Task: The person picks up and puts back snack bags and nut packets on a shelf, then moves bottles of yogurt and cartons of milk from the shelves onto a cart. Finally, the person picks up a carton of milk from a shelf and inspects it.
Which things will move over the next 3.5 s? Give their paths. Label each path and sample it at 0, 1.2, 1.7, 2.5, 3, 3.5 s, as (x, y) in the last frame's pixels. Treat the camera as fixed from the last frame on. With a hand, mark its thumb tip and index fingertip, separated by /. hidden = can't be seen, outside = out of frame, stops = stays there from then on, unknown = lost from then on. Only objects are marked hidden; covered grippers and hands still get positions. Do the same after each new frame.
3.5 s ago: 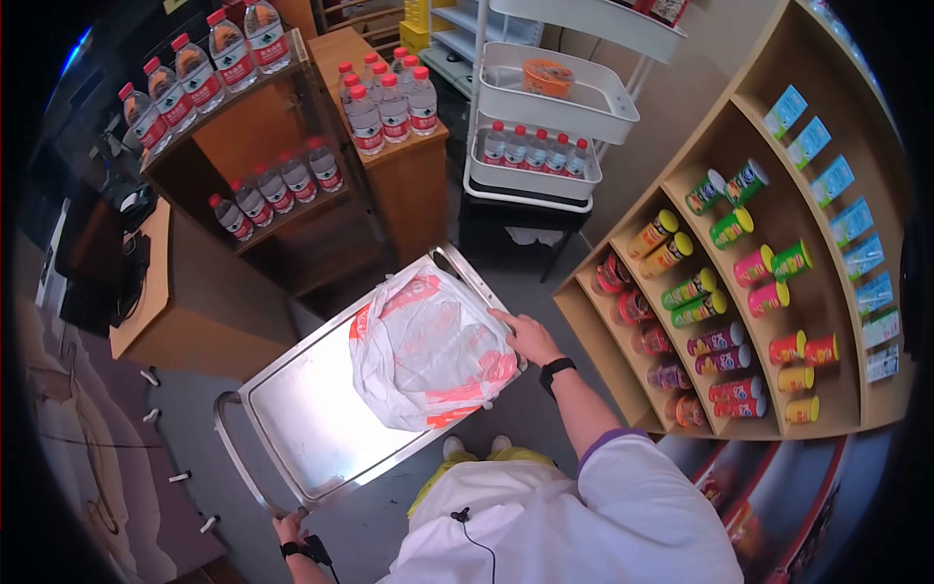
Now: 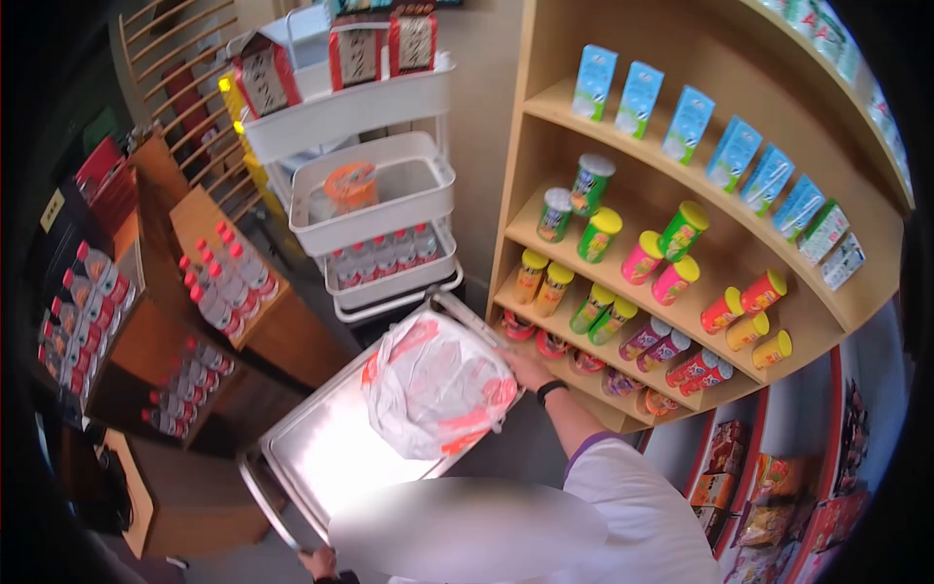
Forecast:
four-pack of white yogurt bottles: (817, 29) (817, 29) outside (424, 282) (345, 484) (265, 449)

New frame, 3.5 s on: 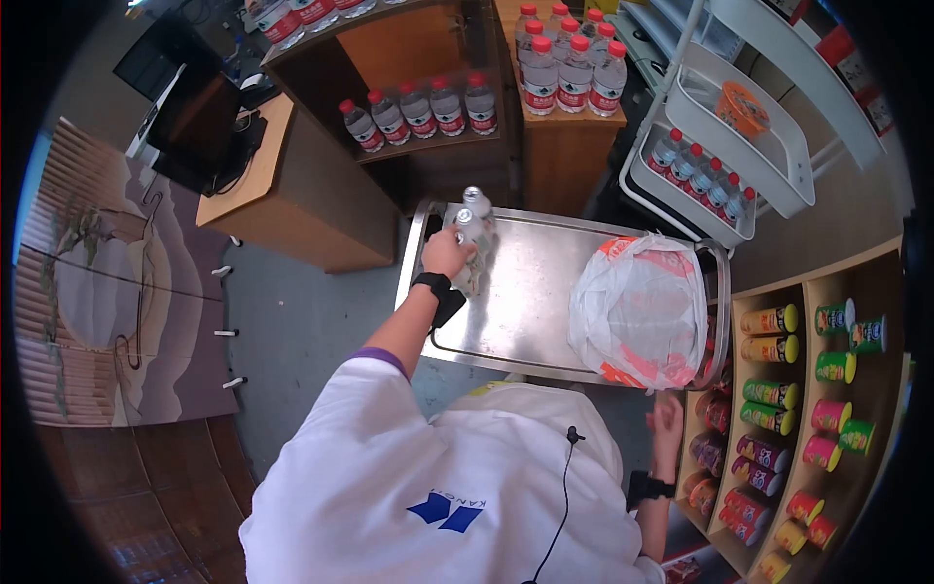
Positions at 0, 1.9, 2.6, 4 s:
four-pack of white yogurt bottles: hidden hidden (742, 391) (517, 224)
left hand: (473, 250)/(459, 234) (452, 273)/(435, 253) (651, 471)/(705, 378) (498, 220)/(504, 209)

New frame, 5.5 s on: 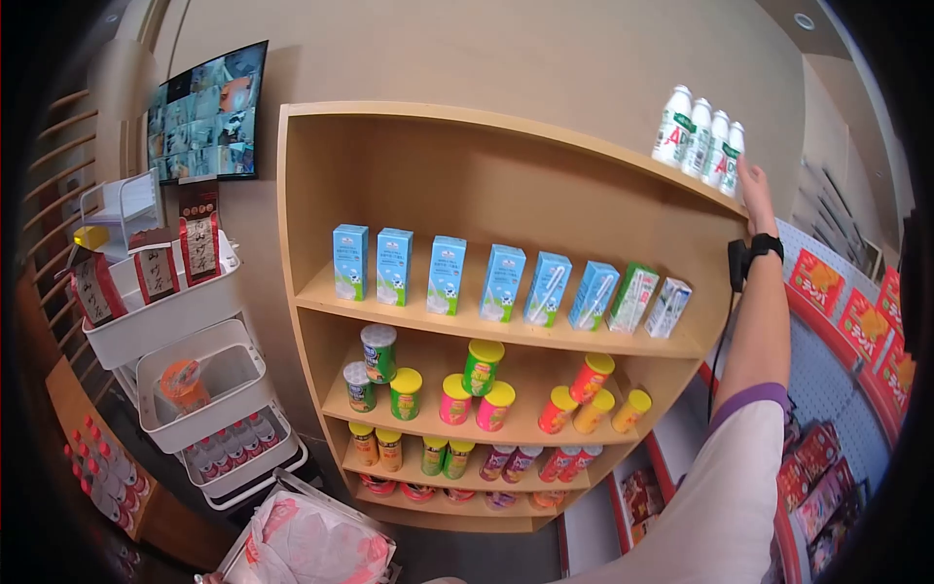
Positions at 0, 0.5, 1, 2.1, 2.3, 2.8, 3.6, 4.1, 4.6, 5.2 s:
four-pack of white yogurt bottles: (699, 140) (704, 140) hidden outside outside outside outside hidden hidden hidden
left hand: outside/(217, 574) outside unknown
right hand: (751, 159)/(749, 168) (738, 159)/(729, 154) unknown

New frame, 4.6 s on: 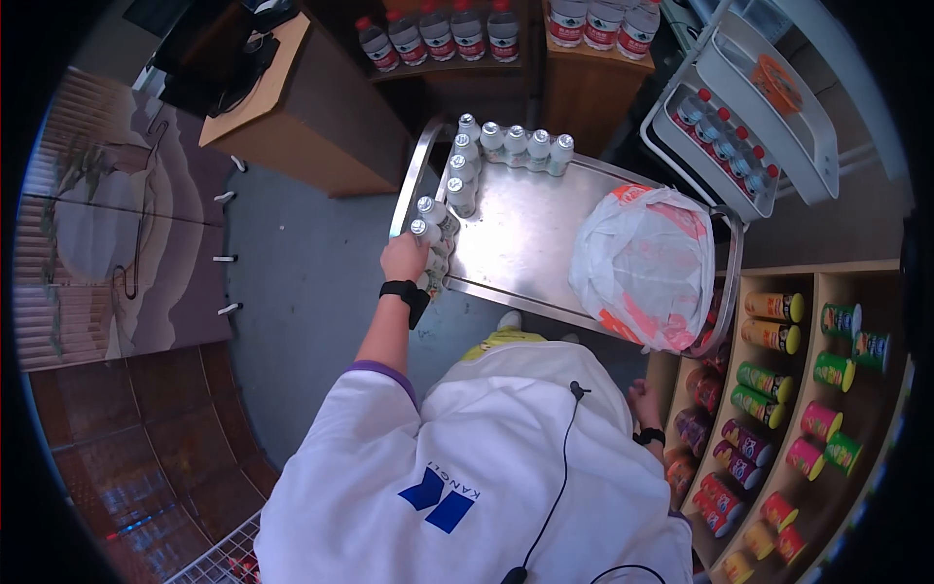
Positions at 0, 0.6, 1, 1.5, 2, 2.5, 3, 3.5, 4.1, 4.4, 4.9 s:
four-pack of white yogurt bottles: (428, 241) (424, 225) (433, 224) (447, 224) (438, 222) (435, 237) (432, 244) stops
pair of blue milk cartons: hidden hidden hidden hidden hidden hidden (899, 259) (522, 175) (489, 163) (497, 169) (497, 169)
right hand: (628, 390)/(633, 382) (609, 398)/(607, 399) unknown

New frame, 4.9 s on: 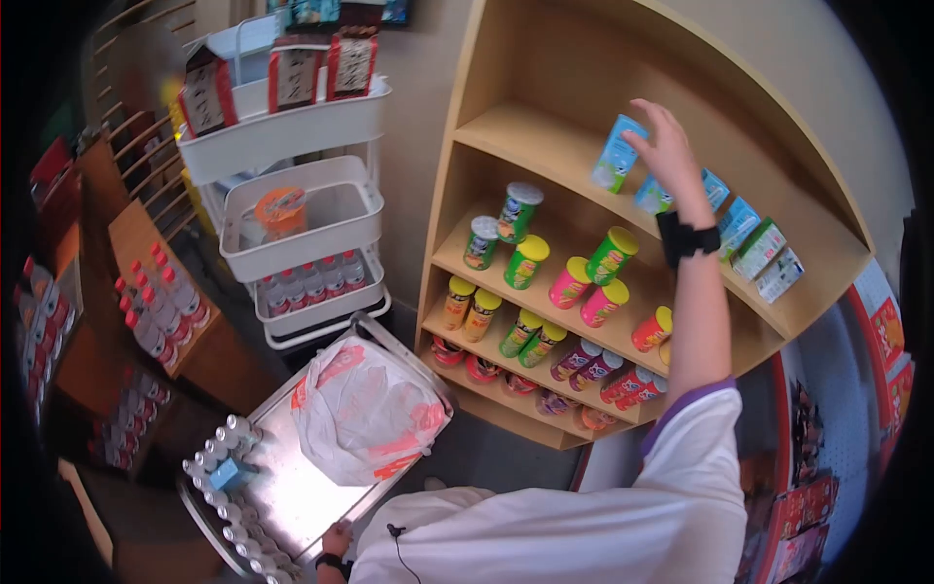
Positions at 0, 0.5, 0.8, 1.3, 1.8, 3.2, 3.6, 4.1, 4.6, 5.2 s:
blue milk carton: (619, 153) (554, 139) (289, 400) (250, 459) stops
blue milk carton: (655, 191) (655, 191) (655, 191) (655, 191) (655, 191) (298, 403) (261, 450) stops
blue milk carton: (708, 194) (708, 194) (708, 194) (708, 194) (708, 194) (708, 194) (708, 194) (708, 194) (708, 194) (626, 200)
left hand: (349, 527)/(348, 526) (371, 563)/(366, 561) outside/(363, 582) outside outside (357, 573)/(356, 572) outside outside (349, 532)/(348, 532) (360, 555)/(359, 555)
right hand: (633, 127)/(641, 100) (570, 130)/(544, 96) (294, 406)/(265, 377) (250, 461)/(235, 450) (277, 446)/(262, 428) (306, 406)/(280, 386) (264, 447)/(247, 438) (286, 430)/(273, 411) (704, 176)/(720, 154) (649, 192)/(639, 160)

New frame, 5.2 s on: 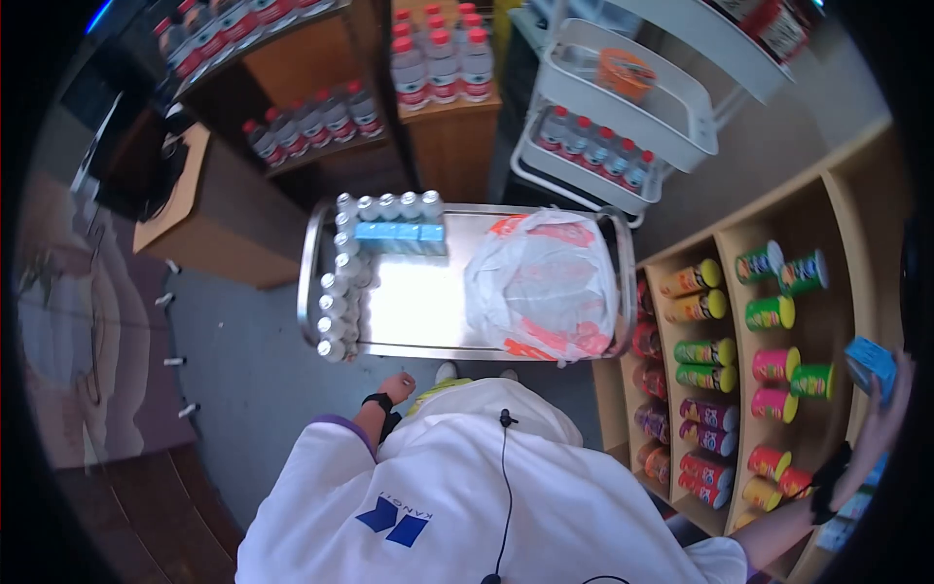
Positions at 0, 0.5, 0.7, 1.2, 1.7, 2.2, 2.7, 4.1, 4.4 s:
blue milk carton: (871, 368) (397, 276) (372, 271) stops
blue milk carton: hidden hidden hidden hidden hidden hidden (595, 287) (395, 275) (395, 275)
left hand: (415, 385)/(413, 384) (373, 408)/(374, 405) (357, 436)/(357, 433) (359, 410)/(360, 408) (410, 375)/(410, 374) (438, 384)/(436, 378) (400, 407)/(398, 401) (300, 294)/(303, 302) (309, 285)/(312, 296)
right hand: (881, 381)/(897, 354) (400, 280)/(390, 254) (374, 267)/(363, 253) (401, 271)/(401, 255) unknown

